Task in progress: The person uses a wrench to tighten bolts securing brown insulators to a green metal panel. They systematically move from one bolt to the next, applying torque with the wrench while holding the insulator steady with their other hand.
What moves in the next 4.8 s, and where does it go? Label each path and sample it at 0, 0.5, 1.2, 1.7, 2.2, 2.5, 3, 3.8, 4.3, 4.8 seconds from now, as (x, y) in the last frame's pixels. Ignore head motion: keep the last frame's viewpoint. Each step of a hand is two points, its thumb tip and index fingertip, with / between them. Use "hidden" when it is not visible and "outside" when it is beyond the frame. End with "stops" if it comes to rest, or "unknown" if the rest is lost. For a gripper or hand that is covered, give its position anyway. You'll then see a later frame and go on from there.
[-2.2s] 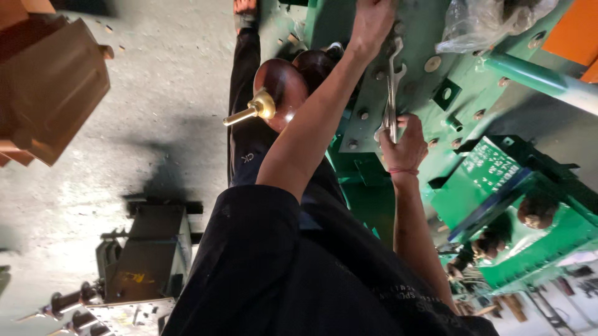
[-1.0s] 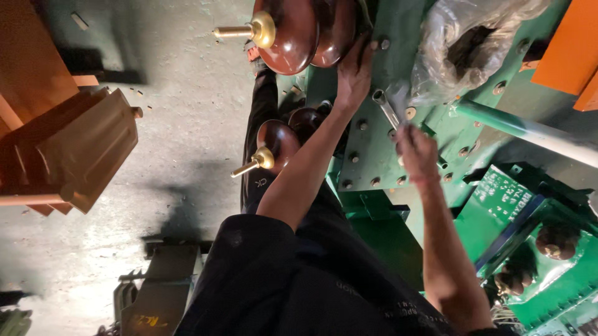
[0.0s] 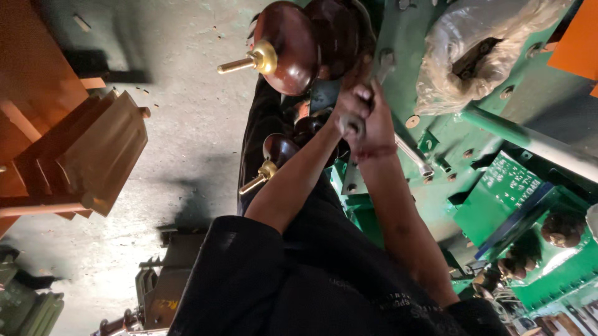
open-ended steel wrench: (368, 91) (431, 91) (379, 104) (446, 79) (390, 106) (384, 110) (436, 80) (379, 109) (431, 82) (433, 73)
steel hex bolt: (387, 58) (392, 63) (392, 60) (398, 69) (394, 63) (391, 67) (392, 71) (394, 67) (387, 71) (386, 70)
left hand: (361, 118)/(373, 100) (375, 71)/(376, 57) (374, 69)/(375, 54) (376, 75)/(380, 62) (381, 78)/(383, 64) (374, 78)/(378, 61) (375, 72)/(375, 60) (377, 71)/(378, 61) (370, 74)/(368, 62) (374, 74)/(372, 63)
right hand: (379, 93)/(364, 112) (423, 88)/(438, 100) (394, 90)/(380, 107) (429, 75)/(448, 88) (393, 94)/(385, 115) (394, 100)/(379, 112) (424, 80)/(444, 91) (390, 96)/(375, 114) (418, 83)/(441, 97) (412, 73)/(437, 87)

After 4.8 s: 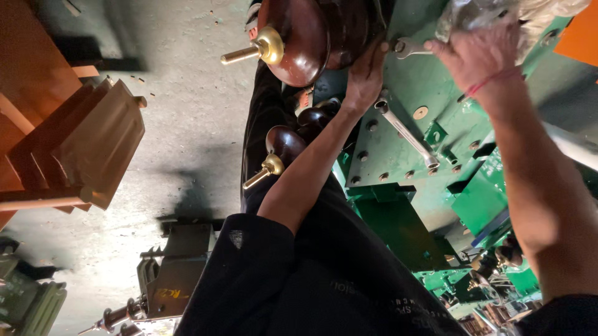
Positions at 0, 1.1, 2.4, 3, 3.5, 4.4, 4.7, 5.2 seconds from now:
open-ended steel wrench: (452, 47) (449, 33) (409, 87) (445, 66) (440, 64) (441, 62) (432, 74) (369, 132)
steel hex bolt: (399, 47) (396, 42) (398, 41) (395, 50) (394, 46) (393, 43) (391, 50) (384, 32)
left hand: (386, 52)/(383, 40) (381, 49)/(380, 37) (381, 54)/(380, 36) (377, 58)/(377, 43) (371, 61)/(375, 41) (372, 56)/(376, 37) (373, 57)/(376, 43) (359, 83)/(364, 67)
right hand: (428, 49)/(456, 63) (440, 41)/(461, 45) (408, 64)/(401, 92) (433, 65)/(450, 74) (428, 62)/(441, 69) (428, 57)/(439, 65) (419, 65)/(423, 78) (372, 129)/(365, 138)

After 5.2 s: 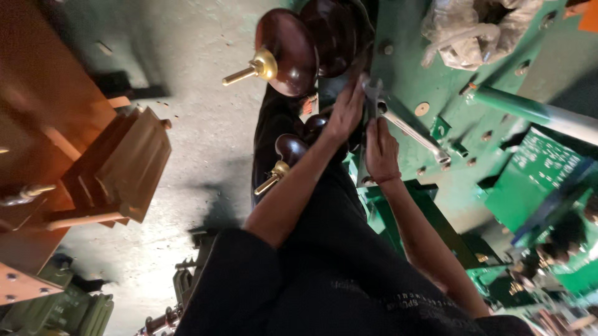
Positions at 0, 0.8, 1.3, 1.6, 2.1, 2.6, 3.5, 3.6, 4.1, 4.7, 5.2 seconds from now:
open-ended steel wrench: (372, 126) hidden hidden hidden hidden hidden hidden hidden (364, 97) (362, 101) (360, 105)
long steel ring wrench: (411, 132) (411, 124) (387, 150) (381, 171) (355, 139) (362, 142) (370, 134) (367, 140) (427, 132) (361, 107) (384, 118)
left hand: (362, 83)/(367, 69) (354, 56)/(351, 38) (349, 52)/(344, 32) (372, 43)/(368, 40) (373, 39)/(368, 34) (364, 40)/(363, 33) (373, 41)/(366, 35) (372, 40)/(369, 31) (377, 32)/(378, 36) (380, 49)/(356, 52) (384, 48)/(369, 51)
right hand: (374, 123)/(369, 132) (406, 131)/(418, 113) (386, 156)/(391, 162) (380, 176)/(383, 181) (348, 133)/(357, 135) (361, 138)/(368, 134) (364, 130)/(371, 140) (369, 137)/(371, 146) (426, 110)/(424, 127) (385, 103)/(374, 109) (385, 103)/(393, 102)

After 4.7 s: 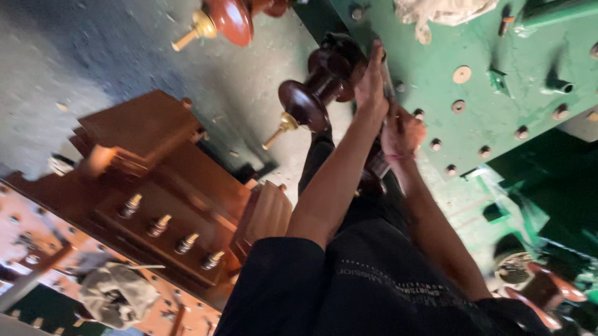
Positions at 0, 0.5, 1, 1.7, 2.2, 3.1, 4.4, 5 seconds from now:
open-ended steel wrench: (389, 96) (387, 99) (389, 106) (394, 108) (398, 110) hidden (400, 106) (399, 115)
long steel ring wrench: (392, 101) (423, 99) (460, 76) (431, 97) (473, 82) (398, 111) (489, 44) (464, 86)
left hand: (379, 47)/(370, 58) (380, 45)/(378, 52) (383, 44)/(381, 53) (381, 43)/(379, 53) (396, 49)/(386, 58) (396, 45)/(386, 46) (395, 44)/(390, 50) (395, 45)/(384, 49)
right hand: (404, 89)/(404, 97) (410, 87)/(423, 82) (416, 80)/(435, 96) (410, 88)/(423, 101) (421, 89)/(433, 101) (416, 90)/(434, 87) (432, 61)/(465, 72) (434, 78)/(453, 94)

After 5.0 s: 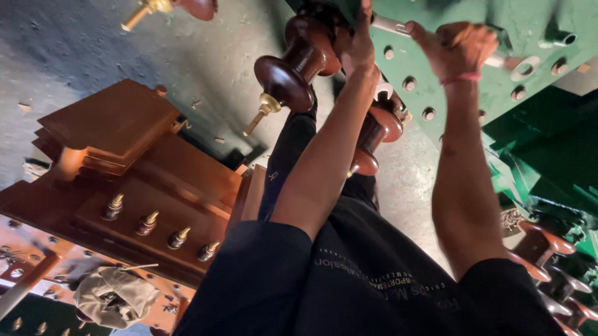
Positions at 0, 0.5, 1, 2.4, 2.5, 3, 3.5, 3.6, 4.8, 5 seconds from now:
open-ended steel wrench: (381, 86) (375, 88) (368, 89) (372, 73) (374, 76) (395, 82) (394, 77) (395, 78) (405, 73) (404, 78)
long steel ring wrench: (448, 45) (384, 91) (457, 15) (451, 44) (447, 47) (449, 40) (444, 33) (442, 37) (452, 36) (439, 49)
left hand: (365, 7)/(357, 14) (361, 16)/(362, 12) (352, 35)/(344, 38) (353, 6)/(339, 18) (356, 2)/(341, 19) (367, 19)/(378, 16) (374, 7)/(363, 5) (376, 3)/(367, 1) (390, 1)/(387, 4) (386, 5)/(380, 4)
right hand: (413, 40)/(437, 56) (380, 88)/(381, 92) (411, 35)/(449, 29) (414, 27)/(442, 44) (414, 29)/(441, 50) (430, 29)/(444, 49) (448, 75)/(464, 66) (462, 85)/(462, 62) (473, 43)/(468, 58) (467, 88)/(475, 78)

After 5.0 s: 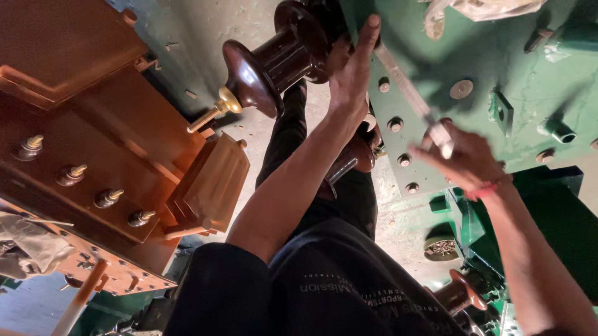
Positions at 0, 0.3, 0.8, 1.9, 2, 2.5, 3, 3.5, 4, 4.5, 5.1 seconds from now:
open-ended steel wrench: (369, 118) (370, 119) (384, 115) (377, 84) (381, 83) (394, 121) (380, 123) (384, 105) (381, 120) (378, 134) (385, 107)
long steel ring wrench: (414, 99) (413, 114) (371, 118) (401, 103) (394, 105) (378, 123) (408, 122) (401, 117) (380, 120) (422, 128) (406, 139)
left hand: (373, 33)/(372, 25) (377, 30)/(375, 26) (391, 14)/(383, 20) outside/(377, 12) outside/(375, 9) (400, 12)/(396, 27) (396, 22)/(381, 23) (396, 6)/(372, 27) (389, 12)/(377, 44) (389, 30)/(382, 26) (391, 26)/(385, 37)
right hand: (425, 150)/(436, 143) (425, 197)/(424, 163) (335, 189)/(355, 164) (404, 195)/(410, 156) (397, 194)/(402, 155) (335, 199)/(360, 169) (424, 209)/(416, 173) (411, 208)/(410, 169) (354, 199)/(378, 168) (438, 209)/(426, 176) (422, 224)/(414, 174)

